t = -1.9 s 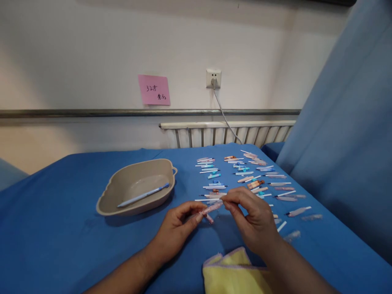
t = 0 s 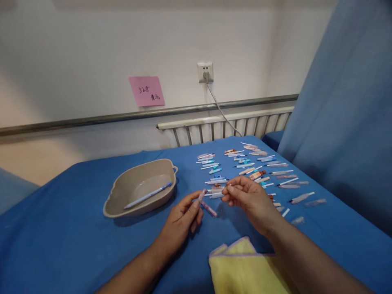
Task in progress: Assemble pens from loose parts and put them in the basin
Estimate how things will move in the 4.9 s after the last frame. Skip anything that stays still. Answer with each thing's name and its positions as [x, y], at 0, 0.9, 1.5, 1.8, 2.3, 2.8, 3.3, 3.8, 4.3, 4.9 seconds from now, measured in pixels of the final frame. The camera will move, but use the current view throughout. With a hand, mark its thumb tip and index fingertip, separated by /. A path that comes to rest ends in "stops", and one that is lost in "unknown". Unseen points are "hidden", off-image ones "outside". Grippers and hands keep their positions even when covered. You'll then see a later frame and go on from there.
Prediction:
pale pink pen: [198, 201] [210, 213] [210, 212] [203, 212] [201, 219] [202, 218] [202, 218] [202, 217] [194, 205] [198, 210]
small white pen end plug: [227, 186] [217, 204] [219, 199] [217, 204] [211, 213] [212, 212] hidden hidden hidden hidden
left hand: [203, 200]/[206, 193] [213, 213]/[219, 219] [212, 215]/[217, 219] [208, 216]/[213, 205] [207, 223]/[212, 219] [208, 223]/[212, 219] [209, 223]/[213, 219] [211, 221]/[214, 219] [201, 203]/[202, 201] [203, 209]/[208, 208]
right hand: [227, 186]/[228, 187] [216, 199]/[218, 204] [220, 193]/[221, 200] [219, 197]/[223, 200] [218, 209]/[215, 219] [217, 213]/[213, 215] [220, 214]/[216, 220] [220, 216]/[216, 221] [229, 217]/[227, 221] [232, 204]/[229, 206]

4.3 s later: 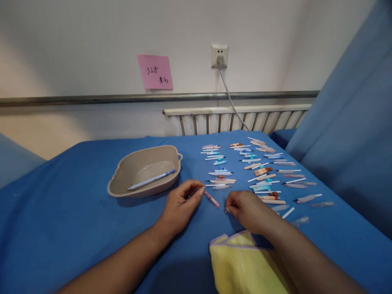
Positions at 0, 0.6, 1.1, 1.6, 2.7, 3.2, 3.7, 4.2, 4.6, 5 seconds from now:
pale pink pen: [197, 193] [201, 198] [201, 198] [203, 202] [203, 207] [197, 194] [183, 214] [187, 209] [205, 202] [208, 203]
pink patterned pen cap: [212, 199] [212, 199] [212, 199] [212, 199] [212, 199] [212, 199] [212, 199] [211, 198] [212, 192] [213, 187]
small white pen end plug: hidden hidden hidden [216, 196] hidden [225, 209] hidden hidden hidden hidden
left hand: [204, 192]/[205, 190] [207, 197]/[211, 197] [206, 197]/[211, 198] [212, 202]/[214, 202] [214, 205]/[217, 204] [206, 193]/[206, 194] [202, 184]/[199, 190] [204, 193]/[202, 186] [215, 202]/[213, 197] [216, 204]/[215, 201]
right hand: [230, 208]/[228, 211] [234, 196]/[231, 197] [234, 196]/[226, 188] [218, 194]/[220, 198] [218, 199]/[218, 204] [227, 204]/[228, 209] [220, 203]/[222, 200] [222, 204]/[221, 203] [213, 191]/[212, 194] [211, 197]/[213, 200]

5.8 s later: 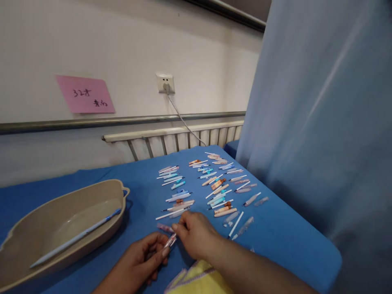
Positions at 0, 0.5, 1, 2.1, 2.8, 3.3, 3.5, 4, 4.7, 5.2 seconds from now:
pale pink pen: [168, 244] [154, 229] [147, 226] [148, 229] [153, 235] [160, 248] [161, 248] [166, 249] stops
pink patterned pen cap: [165, 228] [169, 232] [170, 240] [179, 237] stops
left hand: [173, 250]/[171, 255] [159, 229]/[157, 234] [153, 225]/[151, 230] [154, 227]/[154, 230] [160, 235]/[162, 235] [166, 248]/[174, 245] [167, 250]/[176, 247] [168, 251]/[175, 253] [169, 254]/[173, 259] [168, 255]/[178, 250]
right hand: [175, 226]/[180, 231] [187, 213]/[187, 220] [182, 241]/[180, 241] [194, 222]/[187, 224] [186, 216]/[181, 214] [175, 234]/[177, 243] [176, 236]/[179, 245] [179, 235]/[187, 245] [179, 235]/[189, 246] [179, 223]/[186, 246]

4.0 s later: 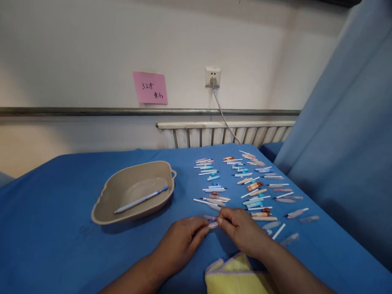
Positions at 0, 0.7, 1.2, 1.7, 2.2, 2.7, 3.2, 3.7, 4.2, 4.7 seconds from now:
pale pink pen: [208, 227] [207, 229] [208, 228] [206, 226] [208, 225] [206, 227] [147, 197] [146, 213] [154, 206] [154, 206]
left hand: [210, 229]/[214, 233] [211, 233]/[213, 238] [211, 233]/[218, 231] [209, 231]/[216, 227] [209, 229]/[215, 226] [207, 232]/[212, 230] [150, 196]/[149, 199] [145, 206]/[147, 208] [188, 206]/[191, 208] [211, 229]/[216, 228]
right hand: [218, 219]/[225, 230] [219, 219]/[228, 232] [220, 209]/[225, 231] [216, 214]/[226, 227] [219, 210]/[228, 226] [220, 208]/[226, 230] [217, 213]/[220, 230] [214, 222]/[219, 237] [225, 208]/[229, 215] [222, 225]/[220, 220]

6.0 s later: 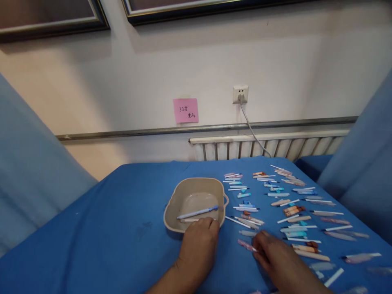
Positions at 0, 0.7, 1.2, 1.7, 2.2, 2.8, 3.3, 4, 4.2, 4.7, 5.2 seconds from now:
pink patterned pen cap: [247, 246] [264, 209] [260, 212] [261, 212] [262, 211] [273, 206] [270, 234] [274, 242] stops
small white pen end plug: hidden [265, 258] [261, 248] [256, 238] [252, 229] [257, 245] [262, 259] stops
left hand: [216, 231]/[218, 234] [261, 265]/[263, 259] [259, 256]/[262, 258] [259, 254]/[262, 257] [254, 231]/[250, 230] [261, 258]/[267, 261] [245, 232]/[249, 228] [244, 234]/[250, 231] [246, 234]/[252, 233] [254, 235]/[252, 232] [250, 229]/[245, 232]
right hand: [260, 253]/[256, 254] [268, 213]/[268, 218] [269, 210]/[266, 222] [266, 213]/[267, 226] [268, 213]/[269, 226] [274, 208]/[275, 220] [269, 237]/[268, 240] [263, 230]/[258, 226] [260, 235]/[255, 233] [255, 238]/[252, 237] [256, 226]/[249, 225]

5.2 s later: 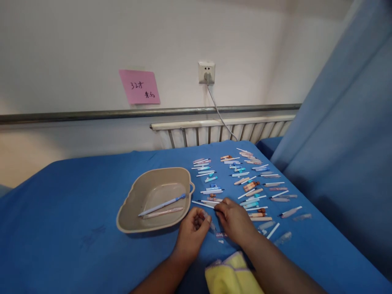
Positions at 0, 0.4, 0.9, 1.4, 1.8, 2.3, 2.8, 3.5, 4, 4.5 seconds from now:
translucent grey pen barrel: [212, 225] [213, 226] [214, 223] [212, 223] [208, 220] [203, 219] [205, 217] [210, 224] [211, 223] [209, 219]
white pen refill: [204, 204] [203, 207] [207, 208] [211, 210] [214, 211] [226, 202] [221, 209] [229, 196] [231, 203] [232, 202]
left hand: [212, 217]/[207, 220] [212, 216]/[207, 220] [212, 216]/[207, 220] [211, 215]/[207, 218] [211, 212]/[211, 215] [206, 210]/[205, 212] [212, 215]/[209, 215] [219, 232]/[214, 229] [212, 225]/[214, 228] [217, 220]/[214, 223]
right hand: [218, 212]/[213, 211] [217, 213]/[214, 214] [221, 218]/[217, 219] [221, 222]/[216, 224] [219, 207]/[222, 213] [240, 189]/[240, 194] [230, 201]/[228, 200] [229, 202]/[226, 206] [225, 201]/[226, 211] [225, 202]/[226, 209]

